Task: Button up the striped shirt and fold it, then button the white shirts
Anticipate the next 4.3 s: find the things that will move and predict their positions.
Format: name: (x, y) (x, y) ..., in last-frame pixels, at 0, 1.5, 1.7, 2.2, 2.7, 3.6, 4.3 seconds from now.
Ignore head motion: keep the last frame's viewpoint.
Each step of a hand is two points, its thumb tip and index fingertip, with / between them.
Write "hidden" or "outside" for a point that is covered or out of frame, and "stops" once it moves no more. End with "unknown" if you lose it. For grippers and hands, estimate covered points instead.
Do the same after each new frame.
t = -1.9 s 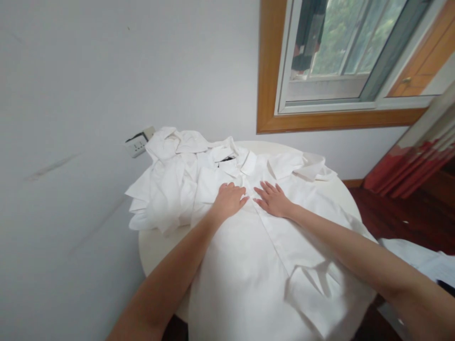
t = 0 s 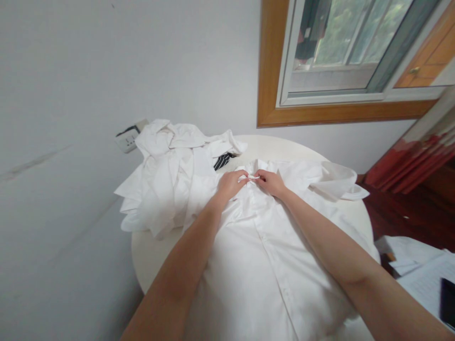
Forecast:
left hand: (248, 179)/(248, 176) (249, 177)/(247, 175) (248, 176)/(243, 176) (242, 178)/(244, 172) (254, 201)/(252, 189) (250, 196)/(247, 198) (248, 204)/(252, 204)
right hand: (254, 178)/(255, 179) (254, 176)/(257, 178) (254, 176)/(258, 179) (259, 167)/(263, 171) (260, 165)/(263, 168) (258, 167)/(262, 170) (268, 160)/(269, 165)

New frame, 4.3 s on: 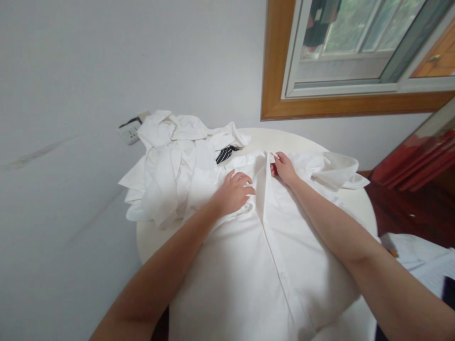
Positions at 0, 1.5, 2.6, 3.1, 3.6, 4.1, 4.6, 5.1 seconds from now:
white button-up shirt: (269, 242) (280, 241) (270, 224) (273, 230) (275, 233) stops
left hand: (250, 197)/(254, 198) (283, 246)/(276, 233) (261, 204)/(258, 205) (261, 205)/(261, 201) (259, 210)/(261, 206) (261, 206)/(262, 204) (264, 208)/(261, 210) (264, 211)/(262, 213)
right hand: (271, 154)/(272, 159) (283, 146)/(282, 149) (288, 136)/(285, 140) (263, 189)/(253, 185) (269, 200)/(272, 210) (270, 205)/(269, 208) (271, 212)/(261, 208) (270, 213)/(266, 213)

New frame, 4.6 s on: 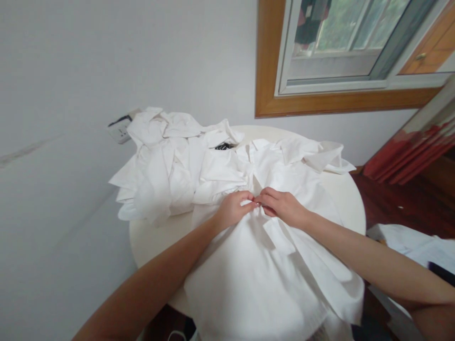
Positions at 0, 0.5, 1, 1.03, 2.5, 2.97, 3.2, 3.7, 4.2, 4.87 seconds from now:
white button-up shirt: (270, 229) (270, 229) (268, 228) (268, 228) (266, 218) (268, 221) (268, 221) (269, 221) (269, 224) (269, 225)
left hand: (257, 204)/(255, 206) (257, 206)/(256, 208) (258, 202)/(258, 208) (258, 202)/(258, 208) (223, 174)/(226, 170) (250, 191)/(259, 185) (253, 200)/(262, 197) (257, 199)/(263, 198) (261, 203)/(263, 203) (265, 207)/(263, 213)
right hand: (264, 207)/(254, 203) (263, 208)/(259, 208) (266, 206)/(261, 206) (266, 206)/(261, 207) (295, 173)/(294, 171) (287, 180)/(285, 180) (286, 178)/(284, 178) (290, 183)/(290, 186) (280, 206)/(277, 205) (267, 211)/(267, 209)

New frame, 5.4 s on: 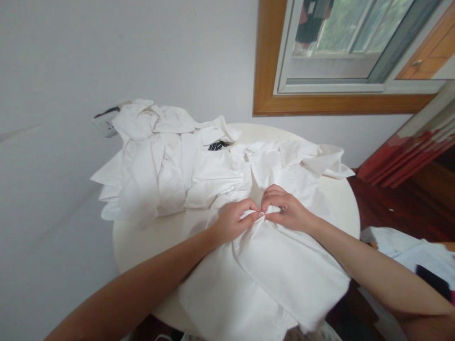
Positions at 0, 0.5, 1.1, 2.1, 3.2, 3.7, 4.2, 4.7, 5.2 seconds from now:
white button-up shirt: (263, 229) (261, 230) (259, 228) (248, 270) hidden (145, 166) (132, 164) stops
left hand: (260, 213)/(256, 217) (259, 208)/(259, 214) (221, 179)/(213, 164) (240, 200)/(223, 180) unknown
right hand: (262, 219)/(264, 216) (267, 216)/(264, 214) (289, 172)/(298, 155) (232, 223)/(223, 202) (275, 180)/(269, 178) (274, 181)/(269, 180) (265, 195)/(268, 178) (264, 198)/(268, 181) unknown

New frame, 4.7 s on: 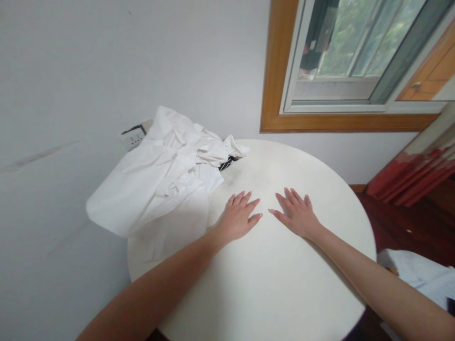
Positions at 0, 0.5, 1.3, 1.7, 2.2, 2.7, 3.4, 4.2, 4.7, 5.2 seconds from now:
white button-up shirt: (160, 175) (160, 175) (160, 175) (169, 183) (173, 182) (233, 230) (277, 252) (279, 240) (277, 250) (279, 251)
left hand: (260, 216)/(259, 201) (261, 215)/(260, 201) (222, 165)/(209, 142) (189, 166)/(169, 152) (162, 132)/(147, 143) (245, 159)/(236, 171) (266, 202)/(267, 196) (210, 165)/(212, 169) (239, 183)/(240, 169) (263, 225)/(270, 220)

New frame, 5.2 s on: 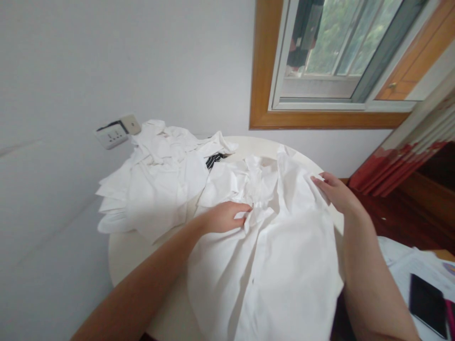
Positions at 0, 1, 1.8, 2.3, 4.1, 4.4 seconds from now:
white button-up shirt: (263, 244) (270, 252) (266, 246) (265, 246) (261, 240) (262, 240)
left hand: (249, 220)/(256, 216) (246, 205)/(248, 187) (199, 172)/(202, 154) (227, 191)/(227, 190) (234, 197)/(232, 184) (229, 196)/(224, 186)

